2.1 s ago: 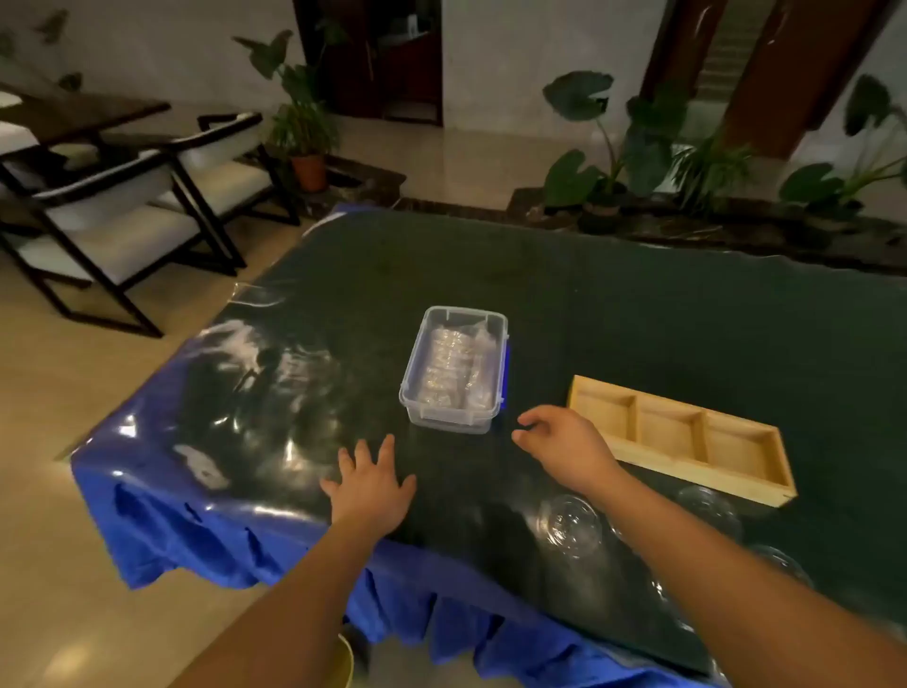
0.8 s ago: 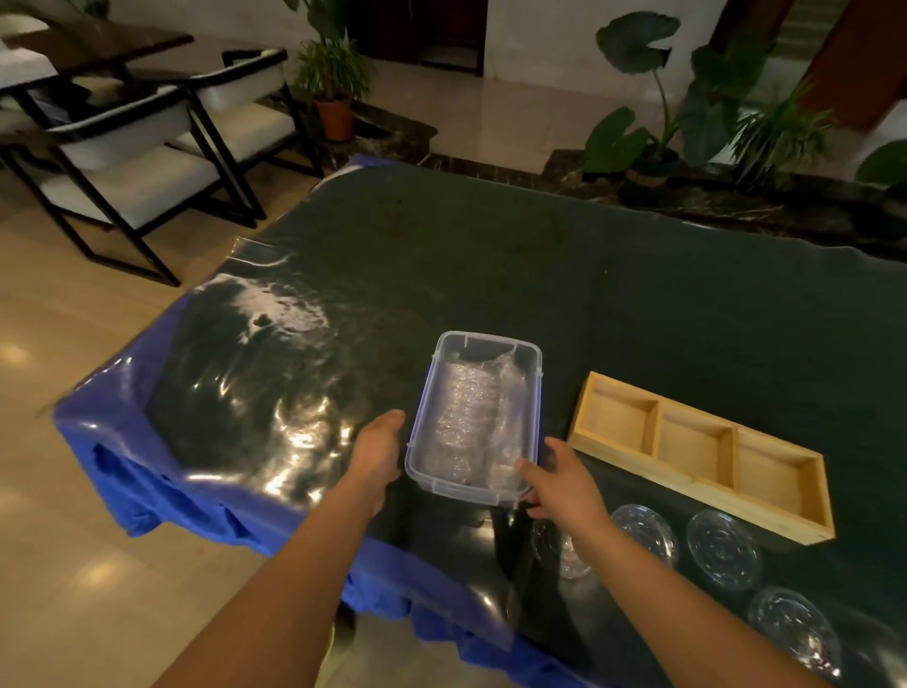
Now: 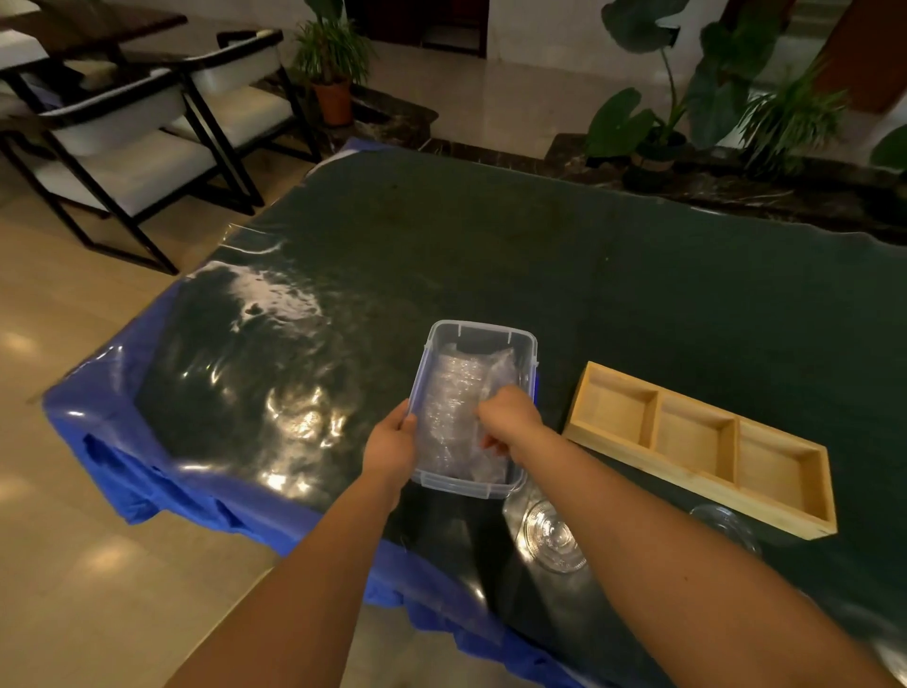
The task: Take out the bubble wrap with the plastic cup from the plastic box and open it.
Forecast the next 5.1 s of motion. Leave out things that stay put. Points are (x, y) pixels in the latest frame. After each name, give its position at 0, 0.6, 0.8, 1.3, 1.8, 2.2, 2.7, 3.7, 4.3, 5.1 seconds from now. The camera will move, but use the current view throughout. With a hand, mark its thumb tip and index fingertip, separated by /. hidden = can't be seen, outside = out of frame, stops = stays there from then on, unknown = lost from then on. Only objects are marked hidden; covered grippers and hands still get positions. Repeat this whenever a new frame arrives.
clear plastic box with blue clips: (473, 409) (483, 407) (475, 405) (489, 428) stops
clear plastic wrap bag: (465, 413) (474, 409) (483, 389) (539, 368) (577, 468) (602, 494) (567, 431) (562, 400) (651, 417) (598, 385)
left hand: (408, 418)/(420, 402) (409, 417)/(418, 401) (419, 411)/(410, 401) (528, 394)/(533, 373) (567, 388)/(575, 383) (572, 413)/(588, 417) (507, 378)/(510, 389) (479, 372)/(488, 358) (617, 322)/(638, 334) (492, 310)/(515, 323)
right hand: (484, 409)/(483, 415) (475, 412)/(479, 401) (513, 389)/(509, 390) (533, 357)/(540, 365) (563, 385)/(584, 334) (613, 355)/(669, 246) (632, 394)/(734, 273) (740, 291)/(730, 308) (734, 284)/(768, 301) (768, 163)/(777, 153)

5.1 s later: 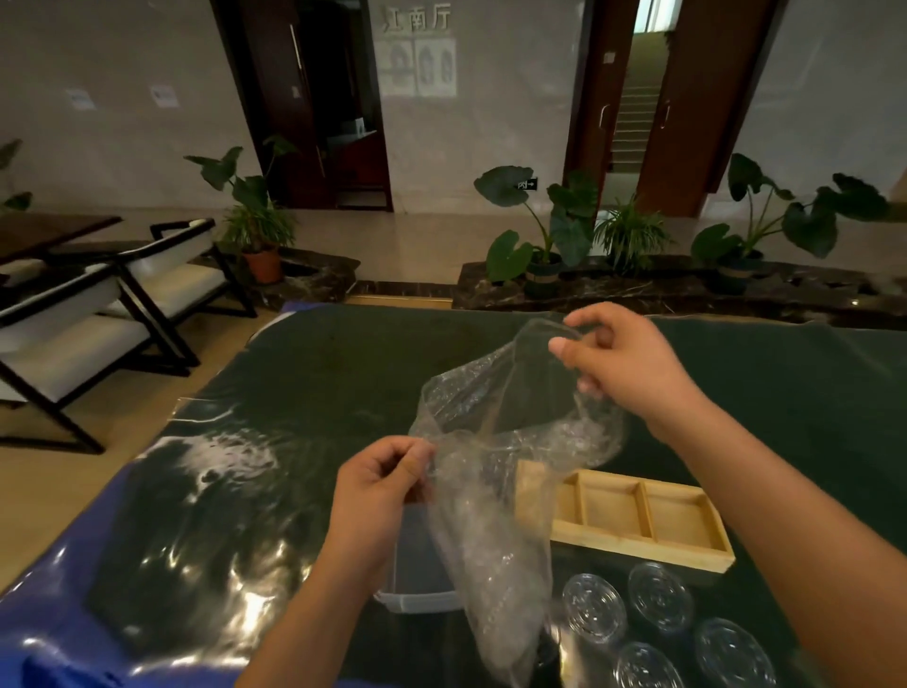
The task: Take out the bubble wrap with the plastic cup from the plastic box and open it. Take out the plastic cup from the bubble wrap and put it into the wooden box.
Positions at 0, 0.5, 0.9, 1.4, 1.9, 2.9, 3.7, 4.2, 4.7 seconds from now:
clear plastic wrap bag: (499, 485) (457, 484) (488, 462) (505, 495) (498, 516) (541, 463) (573, 434) (570, 430) (613, 457)
left hand: (423, 448)/(438, 454) (404, 442)/(412, 446) (411, 455)/(419, 459) (400, 443)/(419, 429) (435, 448)/(448, 428) (450, 506)/(469, 499) (436, 459)/(484, 457) (449, 469)/(502, 462) (471, 481)/(501, 457)
right hand: (554, 338)/(562, 327) (547, 441)/(534, 437) (554, 440)/(524, 439) (575, 454)/(553, 460) (522, 418)/(528, 422) (511, 310)/(526, 333) (597, 301)/(596, 289) (586, 295)/(595, 241) (587, 448)/(562, 445)

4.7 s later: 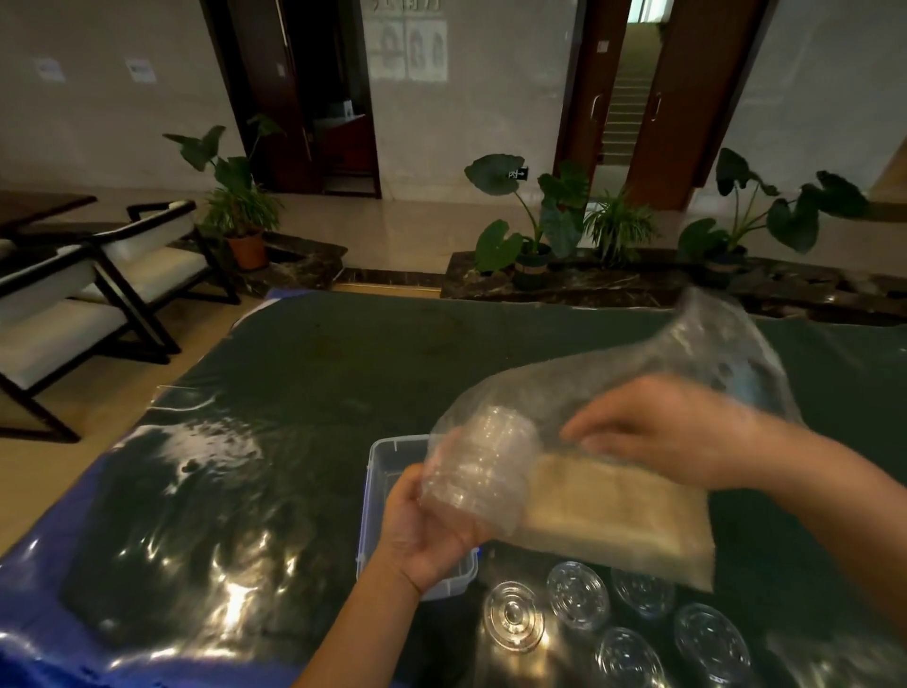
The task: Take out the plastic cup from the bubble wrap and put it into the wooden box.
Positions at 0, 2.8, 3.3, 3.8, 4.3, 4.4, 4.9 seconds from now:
clear plastic wrap bag: (602, 447) (621, 581) (620, 585) (617, 590) (612, 586) (613, 585) (613, 577)
left hand: (460, 471)/(490, 447) (456, 526)/(472, 477) (458, 527)/(473, 485) (451, 526)/(472, 493) stops
right hand: (578, 438)/(552, 435) (511, 499)/(491, 470) (521, 486)/(509, 470) (513, 499)/(499, 474) (518, 498)/(510, 472) (517, 507)/(513, 466) (507, 505)/(507, 474)

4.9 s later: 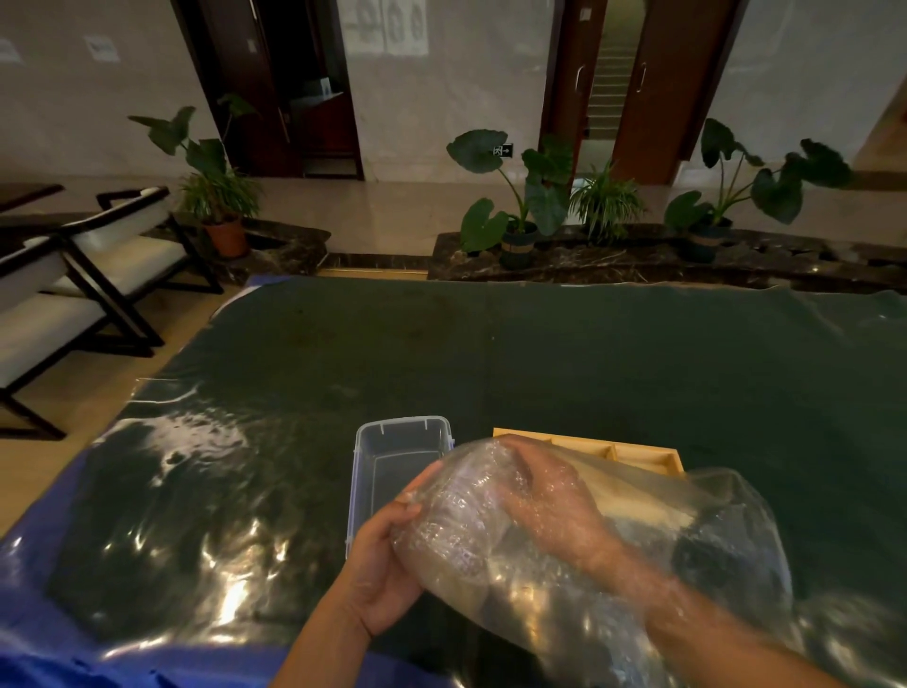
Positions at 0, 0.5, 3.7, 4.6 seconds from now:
clear plastic wrap bag: (595, 549) (547, 527) (404, 428) (528, 494)
stack of clear plastic cup lids: (486, 487) (500, 495) (521, 458) hidden
stack of clear plastic cup lids: hidden hidden (373, 433) (439, 445)
stack of clear plastic cup lids: hidden hidden (339, 472) (403, 488)
left hand: (434, 510)/(452, 471) (393, 506)/(420, 485) (321, 462)/(339, 447) (377, 468)/(402, 450)
right hand: (491, 483)/(490, 452) (499, 489)/(498, 430) (534, 439)/(539, 422) (444, 441)/(434, 424)

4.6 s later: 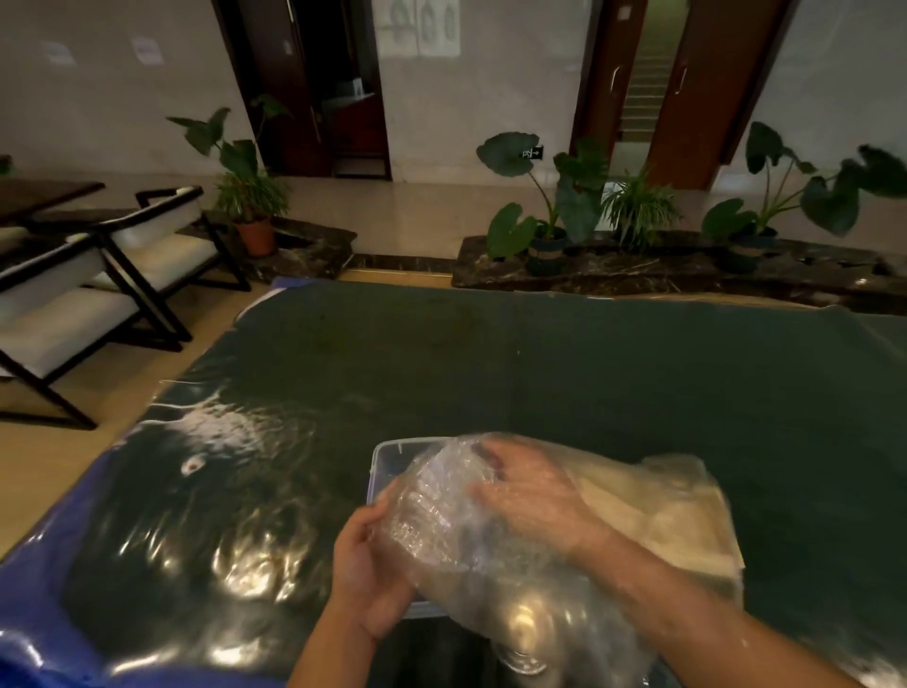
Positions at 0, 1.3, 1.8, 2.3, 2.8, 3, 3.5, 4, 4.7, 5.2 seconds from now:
clear plastic wrap bag: (560, 546) (627, 595) (627, 615) (567, 568) (523, 526) (519, 524) (485, 507) (494, 477) (467, 470) (474, 474)
stack of clear plastic cup lids: (462, 482) (475, 537) (474, 540) (502, 521) (587, 492) (607, 489) (661, 472) (636, 476) (616, 499) (619, 498)
stack of clear plastic cup lids: (421, 528) hidden hidden (435, 566) (439, 530) (438, 528) (418, 525) (432, 499) (403, 498) (410, 499)
left hand: (394, 504)/(421, 484) (450, 521)/(465, 498) (463, 551)/(473, 511) (435, 533)/(446, 507) (415, 519)/(434, 503) (416, 515)/(431, 498) (394, 515)/(407, 499) (412, 491)/(414, 476) (379, 490)/(387, 487) (394, 489)/(405, 476)
right hand: (468, 479)/(457, 460) (460, 560)/(457, 501) (475, 562)/(477, 481) (512, 514)/(516, 474) (597, 504)/(592, 478) (614, 501)/(610, 474) (669, 480)/(670, 453) (640, 471)/(659, 457) (625, 492)/(628, 473) (633, 492)/(641, 481)

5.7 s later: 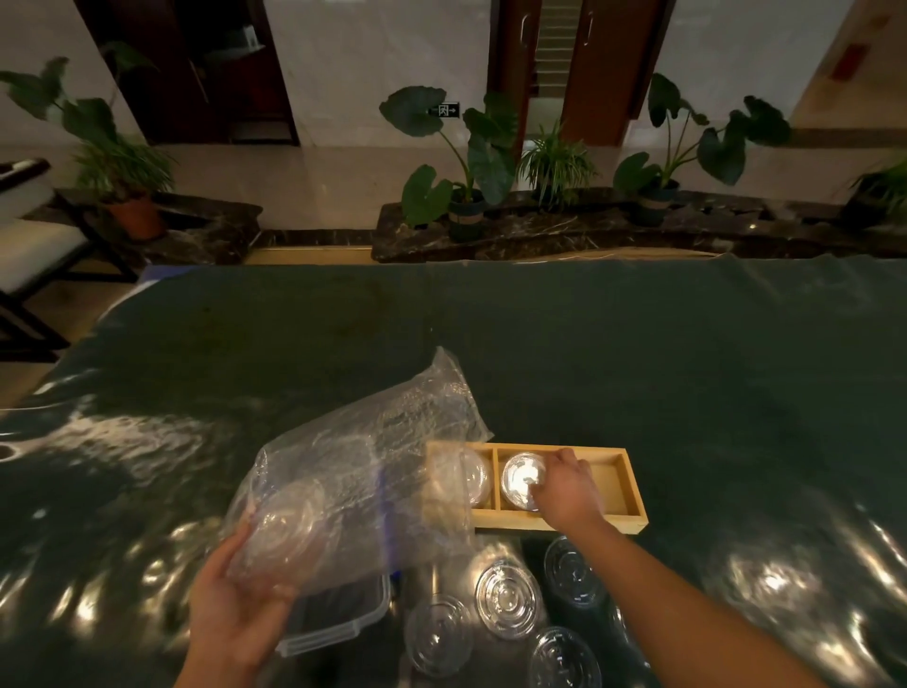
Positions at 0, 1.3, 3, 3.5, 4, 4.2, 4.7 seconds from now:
clear plastic wrap bag: (364, 479) (483, 560) hidden hidden (386, 489) stops
stack of clear plastic cup lids: (286, 523) (344, 558) (609, 478) (602, 476) (591, 482) stops
left hand: (254, 527)/(272, 507) (318, 533)/(335, 497) unknown
right hand: (535, 480)/(543, 457) (347, 586)/(352, 520) (610, 462)/(613, 463) (599, 461)/(609, 450) (593, 454)/(610, 443) (610, 475)/(611, 462) (577, 459)/(577, 455)

